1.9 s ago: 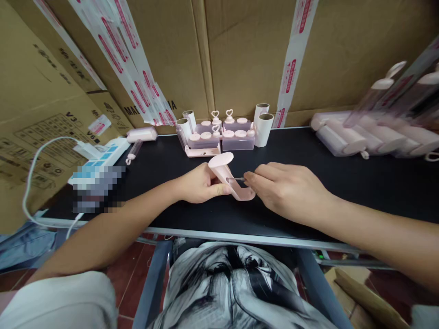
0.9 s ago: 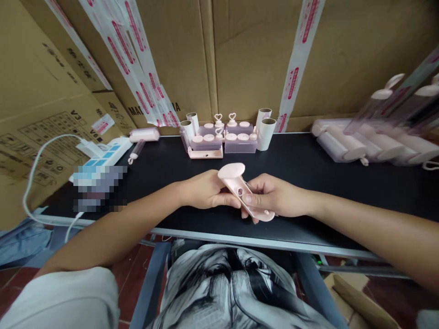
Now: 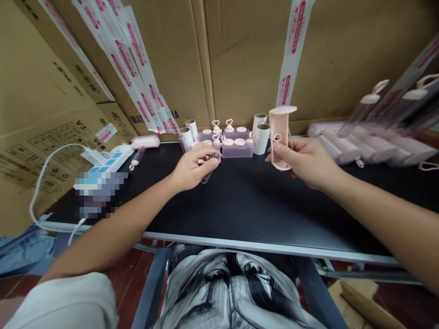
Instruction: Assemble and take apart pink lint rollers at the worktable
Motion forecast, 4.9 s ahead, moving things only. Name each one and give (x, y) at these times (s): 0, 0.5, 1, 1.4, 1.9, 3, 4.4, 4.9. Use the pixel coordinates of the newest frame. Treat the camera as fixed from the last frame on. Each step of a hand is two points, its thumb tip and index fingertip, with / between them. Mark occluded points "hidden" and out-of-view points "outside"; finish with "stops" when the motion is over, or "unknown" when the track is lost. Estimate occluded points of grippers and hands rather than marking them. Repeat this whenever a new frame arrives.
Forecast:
pink roller frame: (281, 137) (294, 123) (293, 125) (291, 127) (253, 174) (238, 158) (230, 160) (230, 160)
small screwdriver: (291, 140) (278, 137) (279, 137) (276, 136) (262, 164) (270, 152) (283, 148) (295, 161)
clear purple handle: (209, 171) (262, 149) (262, 147) stops
pink roller frame: (145, 143) (145, 143) (145, 143) (145, 143) (145, 143) (145, 143) (143, 142) (129, 120)
clear purple handle: (138, 156) (138, 156) (138, 156) (138, 156) (138, 156) (138, 156) hidden (119, 133)
left hand: (220, 163)/(218, 160) (269, 138)/(262, 130) (271, 138)/(264, 126) (268, 139)/(258, 124) (236, 181)/(234, 178) (223, 156)/(219, 151) (161, 145)/(143, 148) (138, 135)/(120, 137)
right hand: (267, 144)/(270, 160) (283, 133)/(291, 145) (281, 135)/(290, 147) (281, 136)/(291, 148) (255, 176)/(260, 182) (262, 160)/(257, 161) (281, 153)/(285, 154) (282, 149)/(287, 148)

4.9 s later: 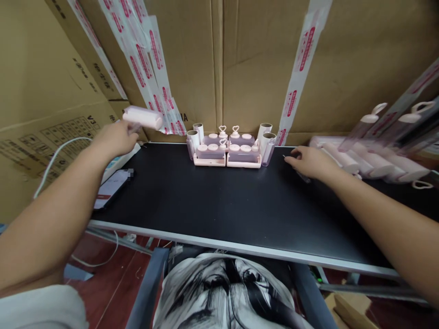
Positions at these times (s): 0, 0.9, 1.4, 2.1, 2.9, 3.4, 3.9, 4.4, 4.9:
pink roller frame: (142, 119) (199, 186) (156, 175) (174, 192) (246, 192) (267, 177) (293, 159) stops
clear purple handle: (132, 130) (184, 193) (144, 185) (155, 198) (222, 192) (234, 176) (247, 158) stops
translucent roller cover: (145, 115) (247, 171) (215, 166) (211, 170) (206, 175) (206, 175) (206, 175) (214, 173) (214, 171)
pink heart-loop cap: hidden hidden hidden hidden (182, 190) (171, 172) (212, 161) stops
white adhesive roll: hidden (213, 180) (166, 163) (188, 185) (263, 192) (285, 183) (313, 172) (310, 172) (308, 170)
left hand: (148, 133)/(130, 134) (179, 200)/(188, 188) (144, 194)/(147, 180) (152, 204)/(155, 193) (194, 184)/(187, 200) (182, 156)/(180, 174) (225, 161)/(217, 165) (212, 179)/(216, 151) (213, 175)/(213, 159)
right hand: (286, 158)/(290, 157) (240, 167)/(245, 153) (214, 171)/(221, 156) (196, 172)/(193, 166) (247, 198)/(256, 167) unknown

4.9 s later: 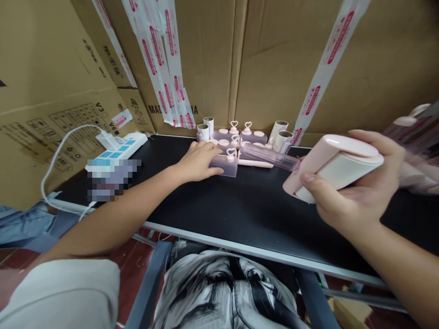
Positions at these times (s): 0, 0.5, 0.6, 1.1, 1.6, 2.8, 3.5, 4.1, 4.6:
pink roller frame: (318, 162) (274, 181) (270, 176) hidden hidden (240, 207) stops
clear purple handle: (269, 157) (253, 179) (250, 185) (232, 196) (215, 206) (214, 218) stops
white adhesive roll: (341, 175) (291, 183) (282, 187) (269, 196) (266, 195) (262, 174) (263, 178) (262, 179) (260, 182)
round pink end cap: hidden hidden hidden hidden hidden (249, 165) (248, 169) (247, 170) (242, 174)
left hand: (223, 171)/(223, 155) (251, 191)/(246, 171) (271, 201)/(258, 170) (287, 212)/(269, 197) (277, 212)/(263, 195) (236, 161)/(240, 160) (248, 183)/(246, 170) (247, 184)/(250, 168) (246, 188)/(245, 174)
right hand: (298, 179)/(345, 134) (271, 184)/(283, 149) (264, 192)/(275, 156) (254, 214)/(257, 196) (249, 211)/(252, 195) (255, 187)/(256, 166) (255, 191)/(252, 168) stops

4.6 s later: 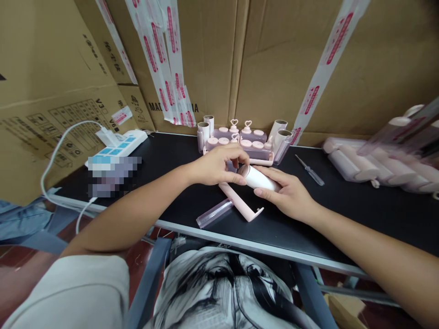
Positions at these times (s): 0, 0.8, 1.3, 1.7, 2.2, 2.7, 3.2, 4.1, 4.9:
white adhesive roll: (259, 179) (264, 173) (264, 172) (265, 173) (265, 172) (268, 180) (263, 170) (262, 160) (273, 187)
round pink end cap: (243, 170) (219, 155) (220, 155) (224, 157) stops
round pink end cap: hidden hidden hidden hidden hidden hidden hidden (288, 177) (277, 164)
left hand: (245, 185)/(244, 171) (220, 161)/(221, 155) (221, 163)/(226, 152) (211, 154)/(220, 149) (217, 157)/(222, 152) (258, 190)/(267, 158) (248, 179)/(251, 149) (250, 172)/(243, 143) (263, 197)/(268, 167)
right hand: (254, 191)/(250, 168) (260, 186)/(257, 163) (260, 185)/(257, 163) (260, 184)/(256, 164) (261, 184)/(257, 163) (274, 182)/(253, 164) (288, 180)/(258, 158) (290, 172)/(278, 157) (282, 160)/(283, 170)

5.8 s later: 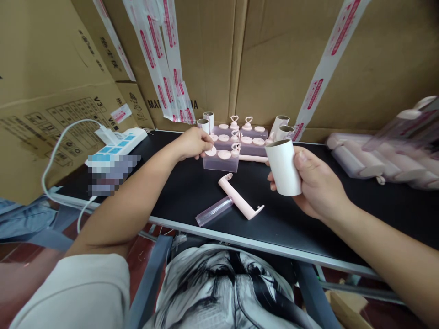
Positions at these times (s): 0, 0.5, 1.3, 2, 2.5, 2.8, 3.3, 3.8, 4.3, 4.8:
pink roller frame: (239, 199) (239, 199) (239, 199) (239, 199) (237, 198) (240, 193) (238, 198) (253, 186) (247, 200) (251, 194)
clear purple handle: (214, 211) (214, 211) (214, 211) (214, 211) (214, 211) (219, 209) (258, 235) hidden hidden hidden
white adhesive roll: (284, 167) (281, 166) (233, 164) (196, 144) (196, 142) (193, 143) stops
left hand: (217, 150)/(214, 149) (219, 139)/(219, 141) (240, 149)/(236, 126) (201, 139)/(195, 126) (200, 130)/(191, 122) (230, 171)/(238, 174) (261, 203)/(238, 200) (272, 168)/(257, 190) (288, 181)/(271, 193) (270, 200)/(272, 190)
right hand: (292, 153)/(280, 154) (290, 154)/(280, 154) (269, 178)/(266, 162) (252, 207)/(248, 195) (250, 218)/(248, 204) (254, 208)/(260, 209) (264, 190)/(258, 168) (260, 206)/(246, 197) (263, 213)/(253, 215) (264, 208)/(258, 213)

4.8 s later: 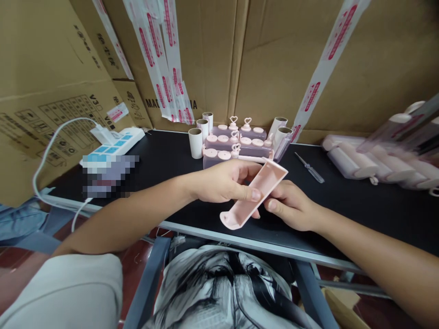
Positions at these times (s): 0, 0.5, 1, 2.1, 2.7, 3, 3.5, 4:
pink roller frame: (254, 195) (252, 191) (226, 140) (231, 182) (227, 178) (224, 175) stops
clear purple handle: hidden (266, 196) (263, 175) (259, 170) (262, 178) (188, 144) (178, 161) (185, 154)
left hand: (274, 201)/(274, 191) (276, 195)/(272, 183) (239, 147)/(236, 143) (221, 174)/(220, 176) (253, 184)/(252, 170) (202, 136)/(192, 135) (182, 167)/(185, 160) (189, 157)/(190, 146)
right hand: (266, 208)/(259, 213) (263, 203)/(255, 208) (263, 181)/(268, 189) (262, 179)/(264, 181) (272, 189)/(266, 177) (271, 187)/(263, 173) stops

